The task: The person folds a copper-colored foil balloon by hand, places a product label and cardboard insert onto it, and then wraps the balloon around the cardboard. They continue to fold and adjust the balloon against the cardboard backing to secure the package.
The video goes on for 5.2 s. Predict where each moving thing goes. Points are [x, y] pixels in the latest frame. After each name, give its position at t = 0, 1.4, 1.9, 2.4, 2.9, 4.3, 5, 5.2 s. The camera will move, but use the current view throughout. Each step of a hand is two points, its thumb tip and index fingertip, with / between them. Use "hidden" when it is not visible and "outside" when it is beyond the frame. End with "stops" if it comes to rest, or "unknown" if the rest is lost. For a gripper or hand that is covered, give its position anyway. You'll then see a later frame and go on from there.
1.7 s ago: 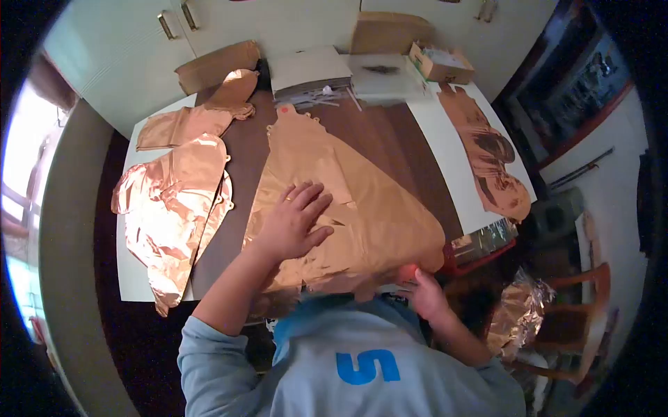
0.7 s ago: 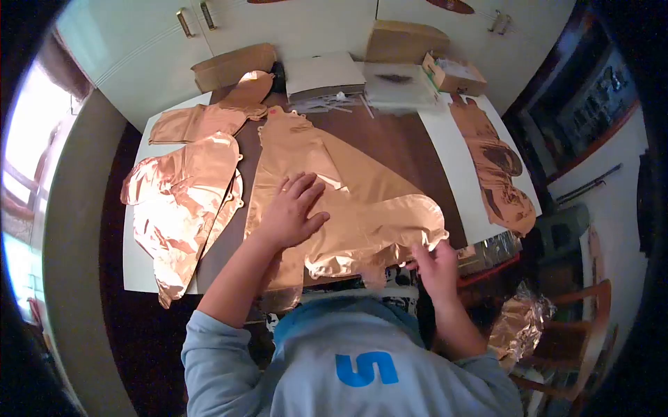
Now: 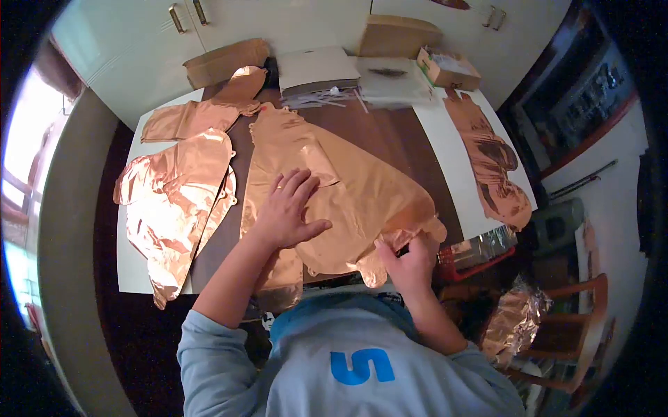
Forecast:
copper foil balloon: [332, 206] [325, 204] [325, 204] [325, 203] [325, 203] [321, 198] stops
right hand: [376, 245]/[395, 231] [366, 240]/[359, 210] [364, 241]/[354, 211] [357, 251]/[352, 208] [369, 273]/[362, 228] [406, 201]/[413, 185] [413, 206]/[423, 191] [412, 204]/[419, 197]

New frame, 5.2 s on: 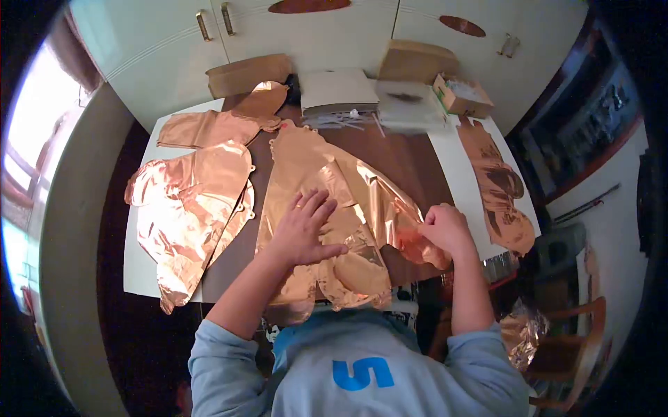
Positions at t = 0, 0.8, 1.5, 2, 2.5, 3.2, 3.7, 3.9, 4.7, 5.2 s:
copper foil balloon: [336, 219] [322, 218] [320, 216] [325, 215] [318, 220] [316, 228] [325, 222] [328, 219] [340, 213] [344, 214]
left hand: [344, 250]/[333, 200] [333, 240]/[330, 201] [358, 203]/[362, 179] [338, 172]/[328, 145] [300, 161]/[285, 137] [262, 297]/[259, 284] [304, 257]/[289, 223] [329, 266]/[317, 227] [319, 240]/[317, 206] [325, 236]/[319, 197]
right hand: [424, 229]/[430, 223] [349, 233]/[346, 200] [344, 243]/[343, 205] [345, 246]/[345, 205] [356, 267]/[354, 225] [343, 237]/[341, 199] [348, 231]/[340, 199] [350, 230]/[342, 198] [335, 285]/[333, 274] [330, 275]/[324, 255]

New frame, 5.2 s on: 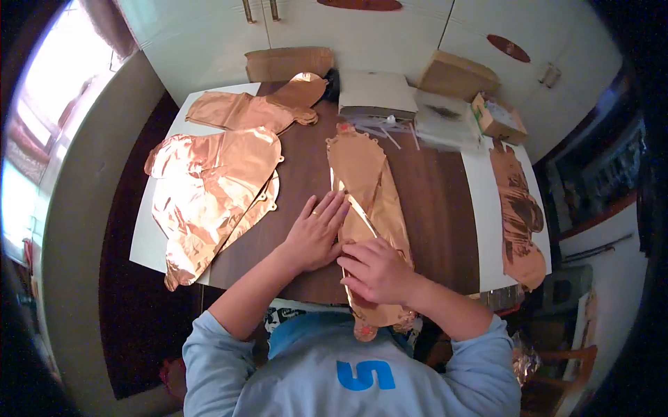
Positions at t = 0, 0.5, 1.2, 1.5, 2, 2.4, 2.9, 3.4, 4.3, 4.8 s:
left hand: [345, 240]/[346, 200] [350, 236]/[353, 200] [355, 221]/[354, 186] [367, 228]/[356, 186] [371, 229]/[360, 186] [392, 226]/[401, 189] [380, 211]/[384, 171] [352, 277]/[356, 208] [372, 276]/[370, 230] [373, 275]/[371, 229]
right hand: [345, 281]/[343, 261] [346, 292]/[343, 262] [375, 275]/[383, 237] [374, 276]/[386, 234] [377, 275]/[389, 234] [375, 276]/[387, 236] [375, 276]/[387, 234] [377, 277]/[387, 236] [405, 151]/[407, 138] [377, 110]/[377, 103]

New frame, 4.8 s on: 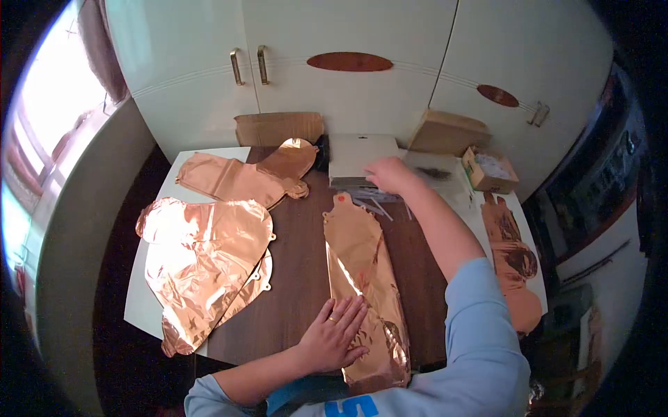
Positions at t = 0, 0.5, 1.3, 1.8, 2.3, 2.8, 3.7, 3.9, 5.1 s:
copper foil balloon: [363, 289] [363, 293] [365, 320] [369, 320] [377, 337] [375, 342] [377, 307] [377, 304] [370, 314]
cardboard insert with FALL label: [362, 154] [363, 154] [371, 264] [370, 289] [382, 309] [382, 322] [380, 324] [379, 323] [375, 336]
left hand: [367, 349]/[364, 307] [367, 349]/[363, 309] [353, 369]/[358, 352] [340, 341]/[343, 320] [331, 379]/[351, 352] [341, 376]/[354, 357] [345, 353]/[342, 337] [362, 379]/[383, 357] [329, 377]/[333, 366]
right hand: [368, 179]/[367, 171] [374, 177]/[374, 176] [406, 286]/[399, 280] [402, 382]/[393, 346] [398, 380]/[393, 374] [403, 373]/[399, 359] [407, 347]/[415, 330] [404, 350]/[407, 337] [391, 365]/[391, 353]

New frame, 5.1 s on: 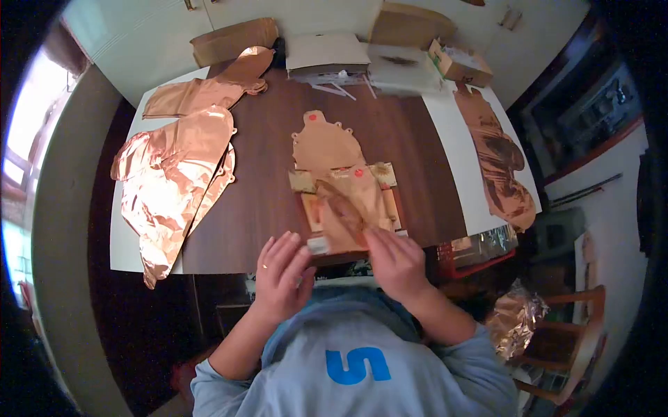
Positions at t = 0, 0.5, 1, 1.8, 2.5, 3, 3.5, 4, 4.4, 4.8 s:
copper foil balloon: [339, 185] [354, 179] [334, 201] [338, 189] [339, 185] [332, 189] [328, 186] [332, 179] [329, 188] [322, 195]
cardboard insert with FALL label: [347, 206] [360, 203] [343, 216] [344, 204] [344, 203] [338, 207] [338, 207] [343, 204] [338, 208] [323, 223]
left hand: [305, 268]/[303, 247] [353, 282]/[363, 264] [330, 283]/[345, 266] [325, 266]/[337, 252] [325, 280]/[346, 260] [322, 284]/[337, 264] [368, 224]/[378, 185] [348, 225]/[341, 174] [357, 265]/[355, 224] [314, 271]/[329, 242]
right hand: [373, 247]/[370, 231] [399, 233]/[388, 230] [374, 251]/[361, 252] [396, 220]/[388, 214] [407, 219]/[416, 202] [346, 290]/[334, 248] [347, 294]/[332, 259] [357, 282]/[347, 240] [393, 200]/[402, 199] [389, 247]/[403, 247]

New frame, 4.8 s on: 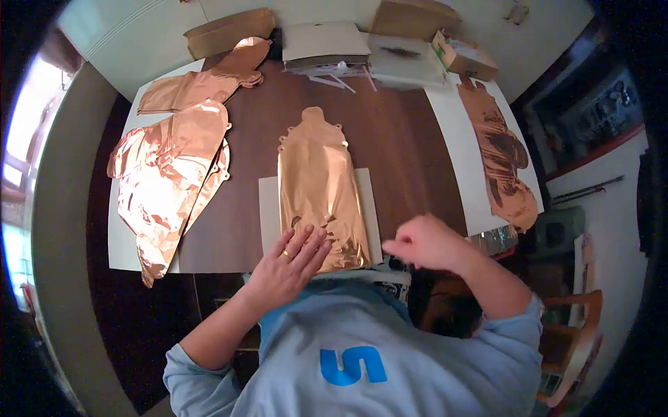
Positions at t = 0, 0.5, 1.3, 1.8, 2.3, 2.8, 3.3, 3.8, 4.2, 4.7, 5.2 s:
copper foil balloon: [318, 193] [318, 194] [313, 185] [320, 187] [321, 185] [323, 187] [321, 189] [321, 175] [322, 174] [317, 172] [316, 172]
cardboard insert with FALL label: [319, 222] [316, 223] [358, 209] [328, 217] [328, 216] [321, 223] [327, 219] [326, 205] stops
left hand: [309, 271]/[325, 242] [318, 266]/[327, 244] [326, 247]/[329, 226] [333, 257]/[341, 226] [336, 260]/[345, 226] [276, 238]/[273, 217] [299, 228]/[289, 201] [288, 211]/[278, 184] [285, 207]/[277, 182] [275, 207]/[268, 181] [296, 235]/[298, 206]
right hand: [386, 248]/[401, 248] [375, 248]/[374, 256] [406, 227]/[403, 231] [383, 244]/[390, 249] [362, 225]/[370, 234] [372, 217]/[376, 226] [370, 223]/[372, 227] [370, 217]/[365, 198] [317, 250]/[311, 209] [309, 261]/[301, 215] [308, 262]/[304, 215]

